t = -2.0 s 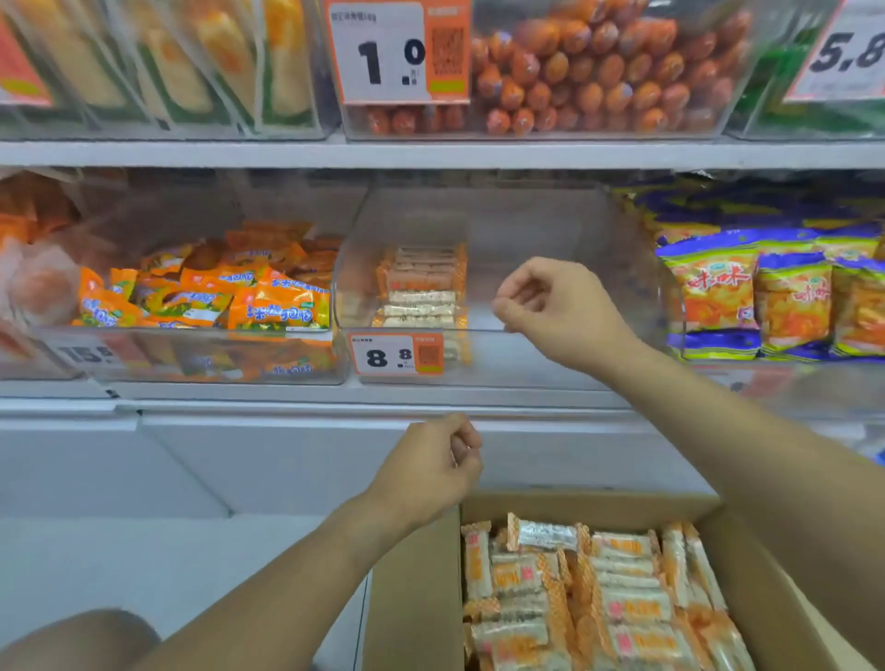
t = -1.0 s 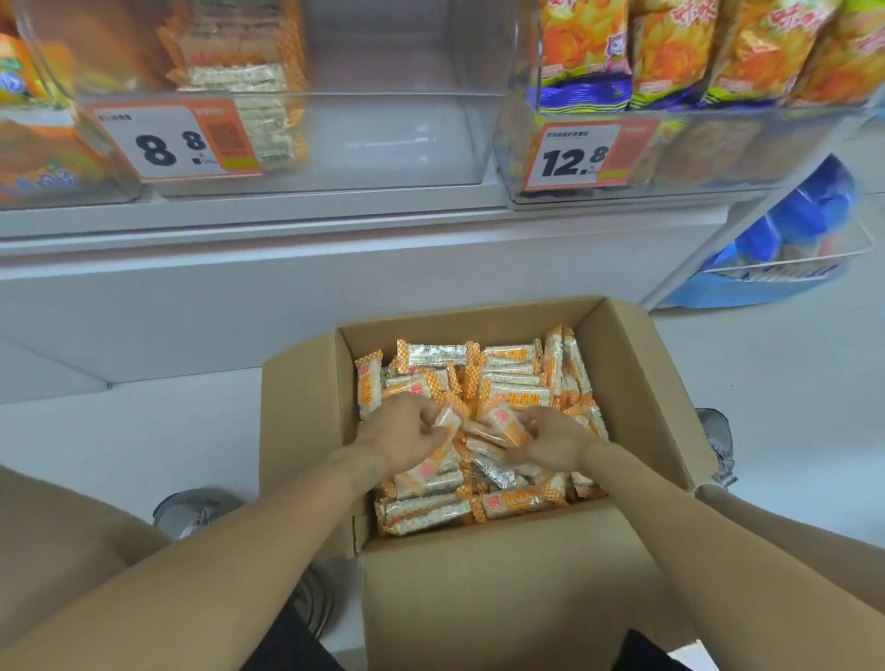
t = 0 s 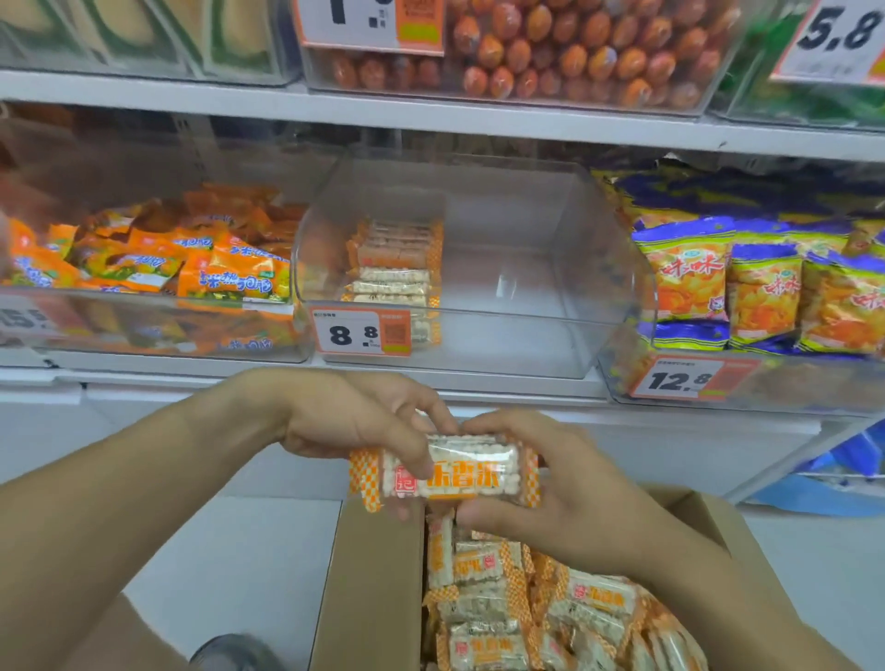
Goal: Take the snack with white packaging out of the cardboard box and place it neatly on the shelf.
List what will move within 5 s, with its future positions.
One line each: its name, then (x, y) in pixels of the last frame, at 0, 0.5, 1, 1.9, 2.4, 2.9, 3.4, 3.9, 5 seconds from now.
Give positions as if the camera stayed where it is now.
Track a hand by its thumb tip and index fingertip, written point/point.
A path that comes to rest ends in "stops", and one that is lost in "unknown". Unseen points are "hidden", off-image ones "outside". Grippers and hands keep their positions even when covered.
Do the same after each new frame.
white and orange snack bar: (431, 465) (380, 330) (391, 353) (401, 345) (403, 343) (404, 341) (404, 341) (403, 337) (404, 303)
white and orange snack bar: (454, 475) (365, 331) (376, 344) (395, 344) (397, 346) (397, 346) (401, 348) (400, 346) (407, 312)
white and orange snack bar: hidden (366, 272) (379, 295) (387, 295) (386, 290) (378, 276) (376, 275) (376, 275) hidden
white and orange snack bar: hidden hidden hidden (377, 284) (377, 284) (377, 284) (382, 284) (370, 275) (400, 249)
left hand: (428, 480)/(455, 452) (366, 355)/(373, 314) (370, 352)/(376, 320) (393, 357)/(399, 316) (392, 356)/(400, 314) (392, 352)/(398, 314) (395, 350)/(401, 316) (396, 346)/(400, 311) (397, 311)/(383, 291)
right hand: (455, 513)/(459, 431) (412, 308)/(413, 277) (428, 338)/(412, 312) (429, 319)/(419, 313) (410, 287)/(402, 278) (416, 269)/(402, 278) (419, 331)/(399, 301) (410, 281)/(393, 273) (416, 271)/(426, 269)

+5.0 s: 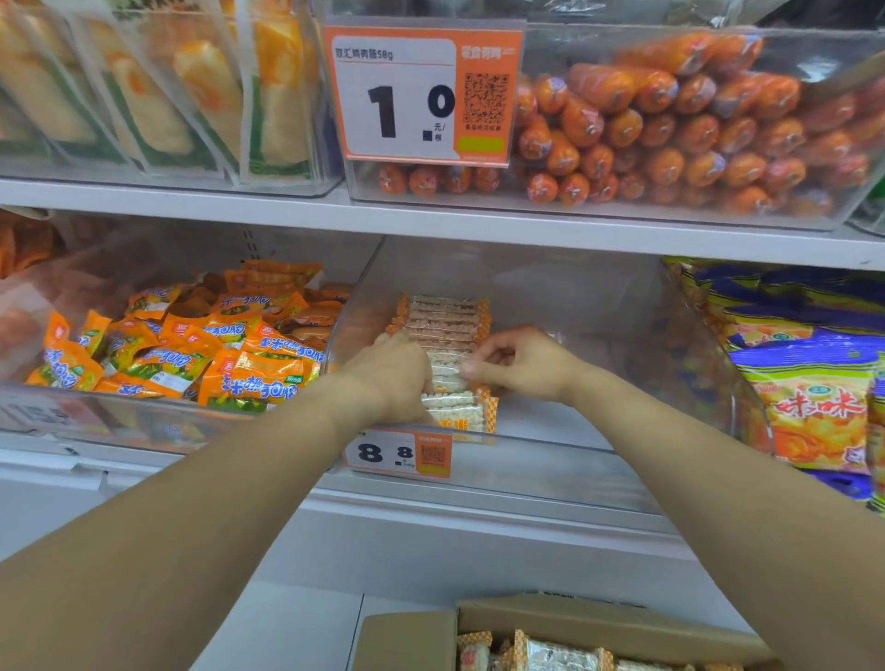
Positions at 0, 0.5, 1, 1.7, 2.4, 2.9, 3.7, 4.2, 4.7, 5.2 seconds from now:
white and orange snack bar: (445, 401) (439, 398) (436, 403) (427, 395) stops
white and orange snack bar: (449, 418) (436, 414) (433, 418) (424, 408) stops
white and orange snack bar: (448, 374) (444, 383) (438, 388) hidden hidden hidden hidden hidden hidden hidden
white and orange snack bar: hidden hidden hidden hidden outside outside outside (549, 627) (579, 652) (599, 630)
white and orange snack bar: hidden hidden hidden hidden outside outside outside (655, 643) outside (651, 625)
left hand: (438, 423)/(424, 395) (408, 416)/(409, 380) (431, 405)/(409, 389) (528, 509)/(525, 522) outside outside outside/(603, 643) (596, 653)/(584, 597) outside/(624, 622) outside/(631, 606)
right hand: (462, 374)/(473, 370) (446, 424)/(461, 379) (454, 426)/(454, 394) (580, 458)/(584, 459) outside outside outside outside/(669, 618) outside/(628, 574) (701, 600)/(690, 620)

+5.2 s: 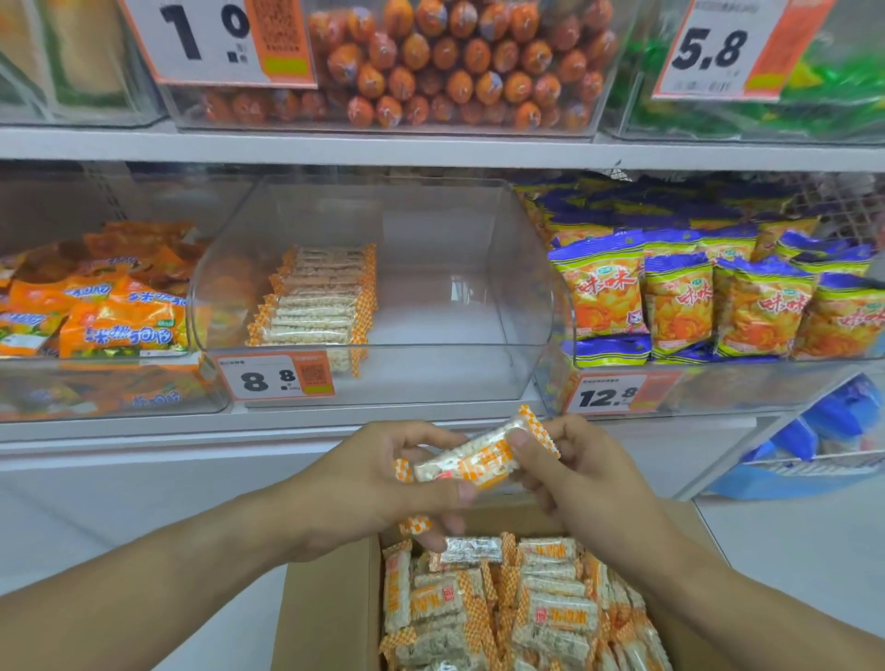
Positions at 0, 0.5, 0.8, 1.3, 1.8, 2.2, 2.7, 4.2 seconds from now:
white and orange snack bar: (445, 470) (445, 475) (415, 403) (336, 315) (308, 357) hidden hidden hidden
white and orange snack bar: (484, 459) (441, 505) (408, 429) (337, 331) (310, 372) hidden hidden hidden
left hand: (471, 500)/(474, 452) (420, 509)/(449, 446) (388, 458)/(382, 362) (256, 356)/(224, 291) (259, 343)/(230, 292) (258, 347)/(236, 300) (368, 392)/(374, 386) outside
right hand: (512, 428)/(520, 455) (479, 526)/(469, 464) (443, 459)/(441, 400) (358, 341)/(358, 309) (332, 343)/(323, 343) (356, 363)/(360, 356) (447, 370)/(446, 377) outside

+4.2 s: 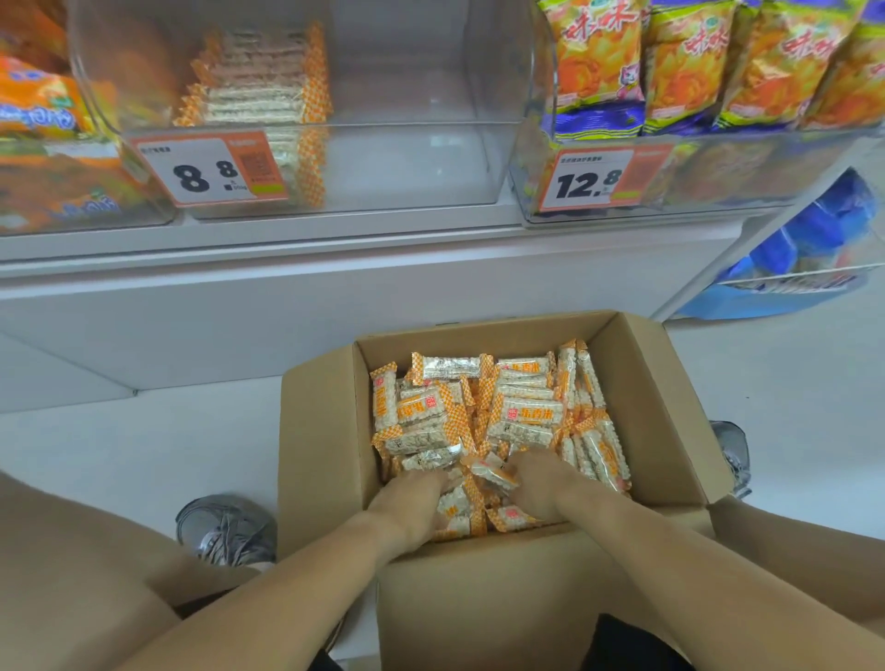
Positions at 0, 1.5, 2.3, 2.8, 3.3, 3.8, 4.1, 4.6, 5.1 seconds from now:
white and orange snack bar: (445, 501) (435, 263) (432, 219) (436, 273) (412, 273) (370, 244) (353, 155) (383, 21) (378, 45)
pair of white and orange snack bars: (492, 475) (472, 280) (493, 261) (477, 280) (435, 240) (378, 265) (348, 180) (374, 40) (372, 67)
left hand: (445, 512)/(444, 483) (465, 185)/(490, 236) (445, 242)/(444, 211) (464, 258)/(468, 268) (434, 247)/(446, 260) (387, 259)/(405, 242) (331, 176)/(330, 130) (280, 136)/(270, 92) (281, 119)/(294, 103)
right hand: (510, 491)/(509, 471) (503, 271)/(470, 220) (553, 258)/(519, 230) (519, 281)/(483, 232) (460, 259)/(449, 195) (401, 242)/(388, 230) (375, 199)/(367, 120) (379, 37)/(425, 11) (381, 29)/outside

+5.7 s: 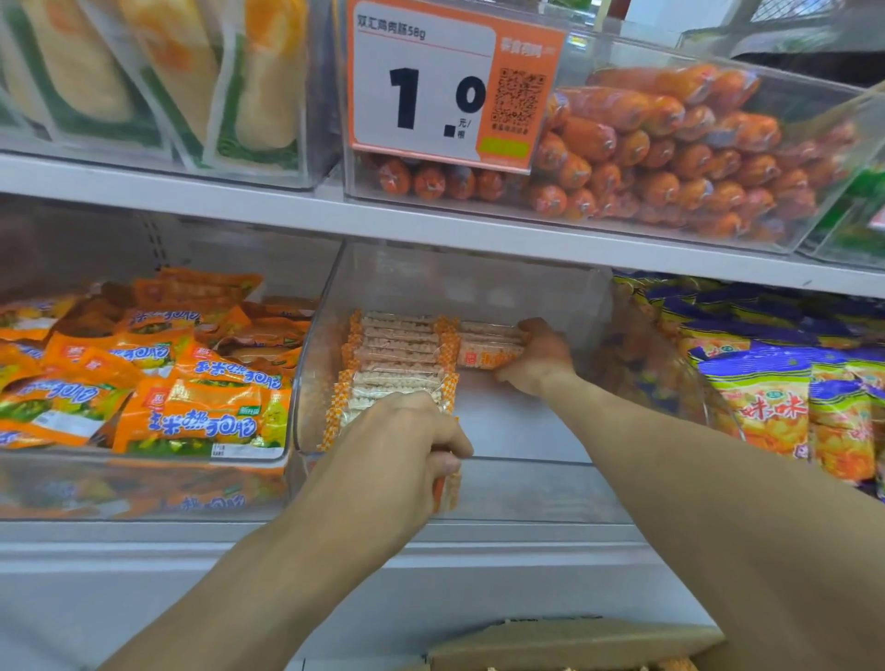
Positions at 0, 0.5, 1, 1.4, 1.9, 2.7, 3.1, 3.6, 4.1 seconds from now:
white and orange snack bar: hidden hidden hidden hidden outside outside (573, 663) outside (597, 655)
white and orange snack bar: hidden hidden hidden outside outside outside outside outside (685, 661)
left hand: (459, 445)/(479, 440) (450, 444)/(471, 440) outside outside outside outside outside outside outside/(658, 652)
right hand: (499, 370)/(518, 327) (511, 342)/(508, 333) outside outside outside outside outside/(746, 670) outside/(693, 638) outside/(668, 621)

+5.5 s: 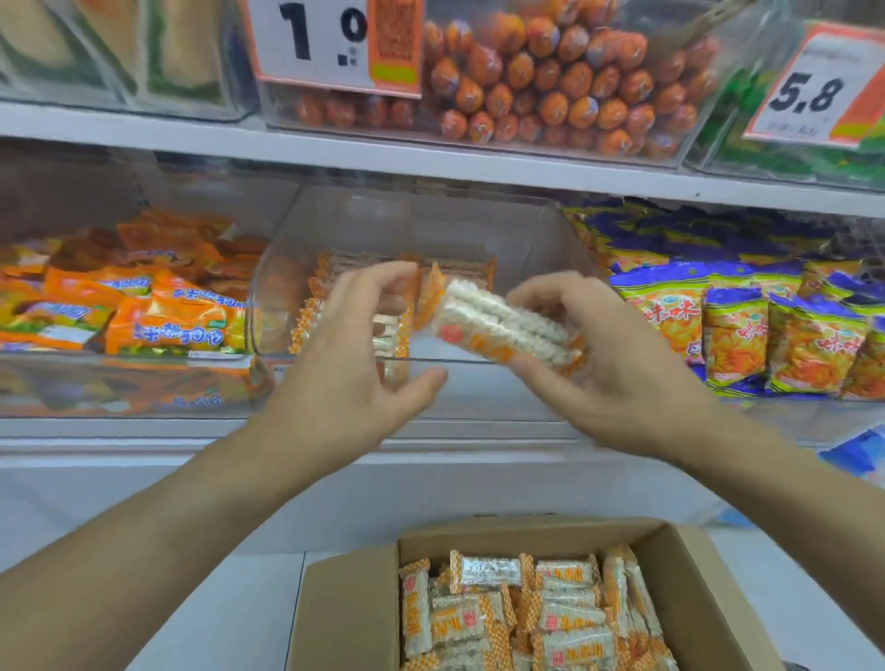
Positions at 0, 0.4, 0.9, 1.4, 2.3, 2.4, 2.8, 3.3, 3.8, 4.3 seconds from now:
white and orange snack bar: (506, 313) (449, 293) (441, 287) (452, 296) stops
white and orange snack bar: (492, 336) (449, 310) (440, 301) (453, 310) stops
white and orange snack bar: hidden hidden hidden outside outside (525, 609) (578, 483) (602, 518) (584, 505) (574, 470)
white and orange snack bar: hidden hidden hidden outside outside (601, 649) (677, 546) (635, 490) (573, 484) (558, 487)
left hand: (441, 376)/(424, 282) (399, 373)/(406, 357) (400, 367)/(401, 347) outside/(491, 641) (520, 658)/outside (539, 583)/(534, 630) (571, 519)/(546, 473) (580, 551)/(584, 455) (569, 532)/(554, 464) (522, 469)/(510, 421)
right hand: (516, 362)/(510, 305) (471, 311)/(464, 285) (472, 284)/(462, 255) outside/(572, 659) outside outside/(593, 621) (684, 602)/(678, 521) (639, 540)/(648, 470) (615, 505)/(594, 473) (566, 517)/(575, 446)

